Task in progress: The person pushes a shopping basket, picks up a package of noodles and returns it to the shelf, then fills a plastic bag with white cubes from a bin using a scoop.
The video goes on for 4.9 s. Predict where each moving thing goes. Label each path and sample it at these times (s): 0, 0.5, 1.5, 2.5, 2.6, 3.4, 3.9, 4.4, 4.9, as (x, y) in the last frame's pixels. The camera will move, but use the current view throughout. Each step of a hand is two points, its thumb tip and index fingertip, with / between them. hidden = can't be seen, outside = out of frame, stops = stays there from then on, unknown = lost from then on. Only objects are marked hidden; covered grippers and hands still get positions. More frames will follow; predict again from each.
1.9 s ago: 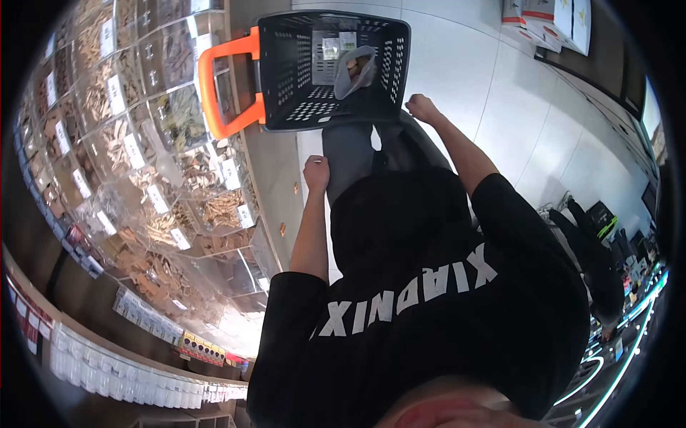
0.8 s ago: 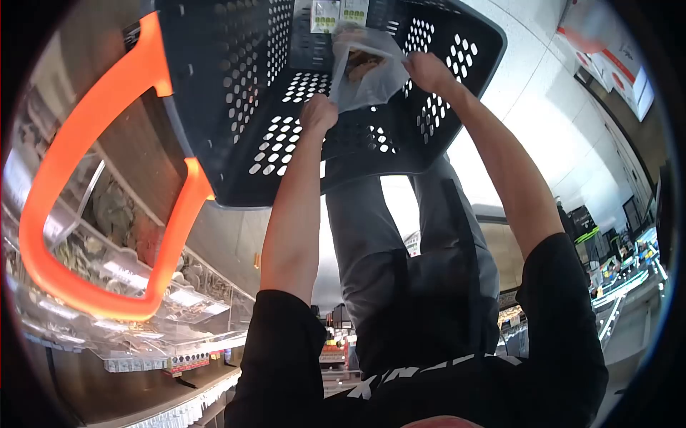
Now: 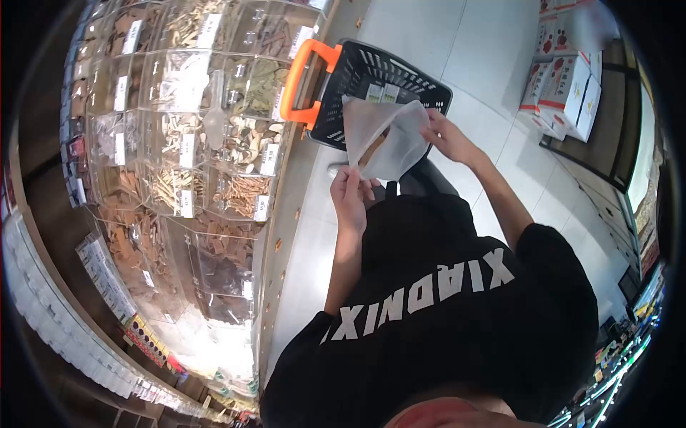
clear plastic bag: (384, 137) (267, 248) (182, 229) (115, 183) (110, 189) (105, 190) (104, 194) (92, 211) (86, 221)
bunch of brown sugar slabs: (375, 146) (308, 168) (199, 213) (125, 171) (122, 179) (116, 178) (119, 186) (108, 198) (104, 205)
left hand: (353, 170)/(360, 178) (220, 294)/(231, 299) (174, 229)/(178, 206) (124, 209)/(131, 195) (120, 219)/(124, 213) (102, 221)/(104, 223) (107, 225)/(106, 226) (92, 236)/(96, 232) (83, 249)/(86, 248)
right hand: (422, 133)/(419, 132) (268, 251)/(261, 240) (127, 232)/(132, 233) (114, 169)/(120, 158) (110, 177)/(114, 170) (103, 166)/(109, 167) (104, 176)/(101, 154) (73, 191)/(73, 183) (65, 195)/(66, 188)

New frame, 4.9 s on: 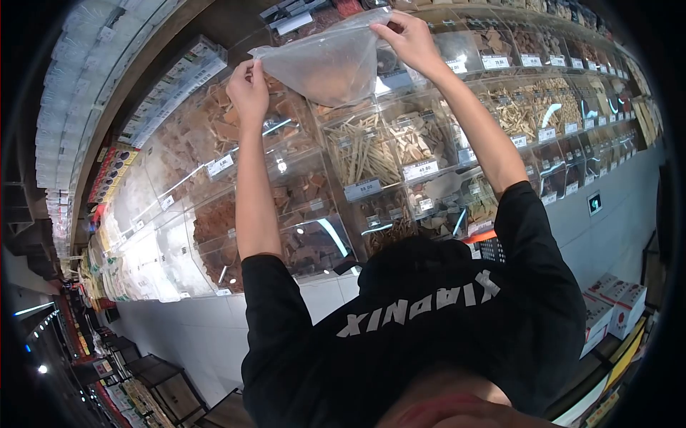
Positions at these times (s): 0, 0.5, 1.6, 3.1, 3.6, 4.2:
clear plastic bag: (324, 64) (317, 63) (391, 172) (411, 176) stops
bunch of brown sugar slabs: (332, 82) (334, 90) (338, 76) (338, 65) (338, 60) (333, 66)
left hand: (260, 61)/(259, 65) (239, 53)/(236, 53) (417, 204)/(416, 194) (336, 87)/(327, 69) (335, 83)/(329, 69) (343, 91)/(335, 80)
right hand: (374, 27)/(376, 25) (382, 13)/(377, 9) (437, 125)/(437, 128) (351, 50)/(353, 46) (359, 89)/(353, 79) (354, 107)/(350, 79)

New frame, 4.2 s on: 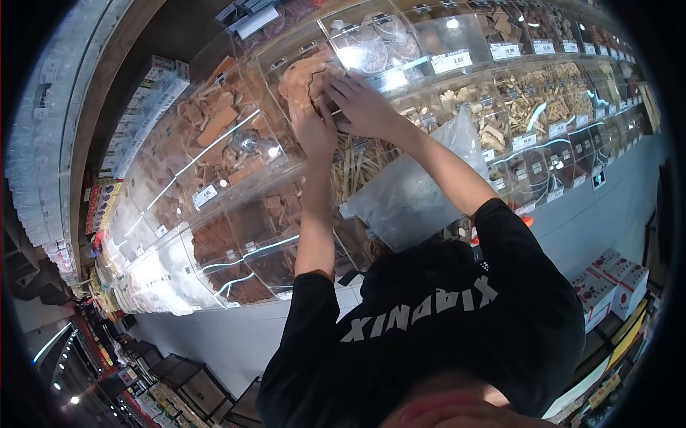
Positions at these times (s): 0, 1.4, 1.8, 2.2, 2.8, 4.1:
clear plastic bag: (413, 193) (411, 203) (408, 207) (386, 151) (352, 95) (353, 98)
bunch of brown sugar slabs: (308, 81) (319, 93) (319, 93) (319, 93) hidden hidden
left hand: (325, 104)/(315, 90) (349, 214)/(347, 216) (347, 204)/(349, 209) (298, 130)/(291, 126) (289, 72)/(263, 55) (259, 68)/(239, 58)
right hand: (341, 121)/(332, 87) (440, 195)/(454, 171) (462, 176)/(471, 169) (451, 100)/(453, 96) (395, 47)/(405, 22) (400, 49)/(409, 25)

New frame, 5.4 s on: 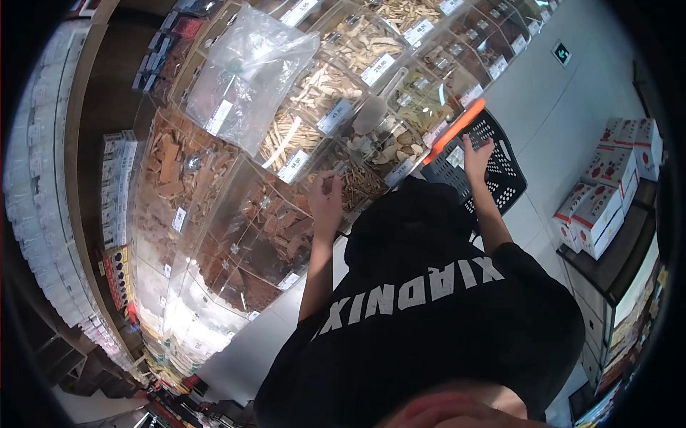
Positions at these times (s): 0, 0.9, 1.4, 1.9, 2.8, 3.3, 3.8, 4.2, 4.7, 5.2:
black shopping basket with orange handle: (482, 169) (482, 169) (460, 191) (452, 214) (432, 250) (414, 253) (393, 257) (378, 268) (364, 281) (351, 292)
left hand: (337, 176)/(338, 174) (376, 315)/(373, 315) (395, 324)/(391, 320) (444, 325)/(431, 320) (482, 310)/(478, 305) (477, 308)/(470, 303) (465, 300)/(454, 295) (444, 302)/(435, 297) (410, 298)/(402, 299) (382, 299)/(378, 301)
right hand: (466, 135)/(488, 137) (425, 196)/(428, 203) (421, 252)/(424, 253) (452, 305)/(455, 301) (500, 301)/(498, 295) (485, 285)/(480, 275) (454, 270)/(445, 262) (432, 294)/(418, 284) (408, 301)/(386, 288) (383, 302)/(365, 299)

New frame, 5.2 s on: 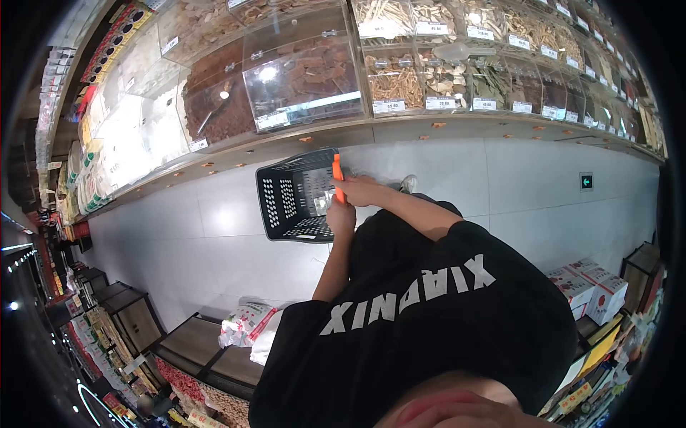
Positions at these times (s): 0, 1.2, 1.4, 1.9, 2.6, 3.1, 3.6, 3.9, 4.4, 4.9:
black shopping basket with orange handle: (302, 195) (252, 207) (240, 209) (244, 209) (243, 209) (244, 204) (229, 205) (219, 198) (213, 195) (214, 201)
left hand: (348, 198)/(340, 201) (279, 209)/(274, 212) (265, 211)/(260, 214) (303, 218)/(301, 217) (298, 216)/(297, 217) (305, 218)/(303, 222) (265, 217)/(264, 221) (239, 222)/(239, 225) (224, 222)/(223, 228) (228, 217)/(230, 222)
right hand: (350, 198)/(334, 183) (282, 204)/(265, 192) (266, 207)/(250, 195) (299, 206)/(287, 198) (335, 177)/(342, 174) (324, 177)/(329, 175) (257, 171)/(246, 164) (243, 185)/(227, 189) (232, 177)/(215, 173) (226, 191)/(214, 191)

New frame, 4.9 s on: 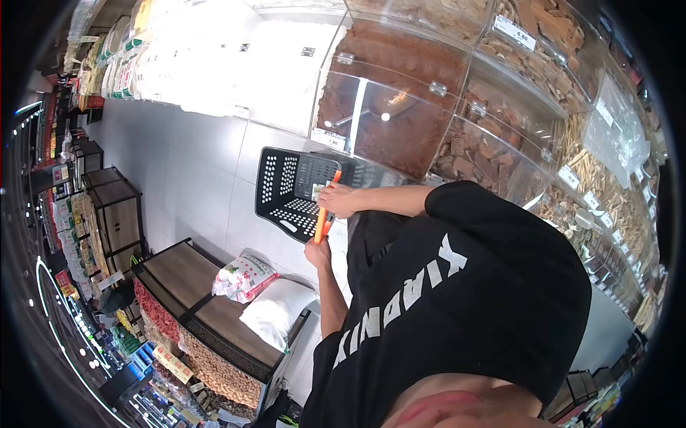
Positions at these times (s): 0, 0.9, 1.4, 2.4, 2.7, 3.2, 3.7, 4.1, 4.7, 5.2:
black shopping basket with orange handle: (300, 194) (256, 188) (234, 174) (199, 151) (207, 148) stops
large clear bin lid with price label: (281, 88) (281, 88) (281, 88) (281, 88) (281, 88) (252, 88) (257, 55) (262, 45) (290, 16) (303, 11)
left hand: (323, 235)/(321, 239) (274, 221)/(273, 220) (244, 207)/(244, 207) (201, 179)/(201, 175) (200, 145)/(199, 135) (193, 110)/(191, 103) (188, 60)/(186, 58) (190, 46)/(188, 44) (216, 7)/(217, 11) (246, 26)/(243, 30)
right hand: (339, 214)/(322, 203) (282, 195)/(280, 191) (252, 182)/(254, 179) (333, 174)/(345, 173) (293, 141)/(301, 135) (248, 147)/(272, 124) (250, 82)/(278, 54) (278, 63)/(303, 41) (303, 39)/(321, 31) (307, 49)/(334, 37)

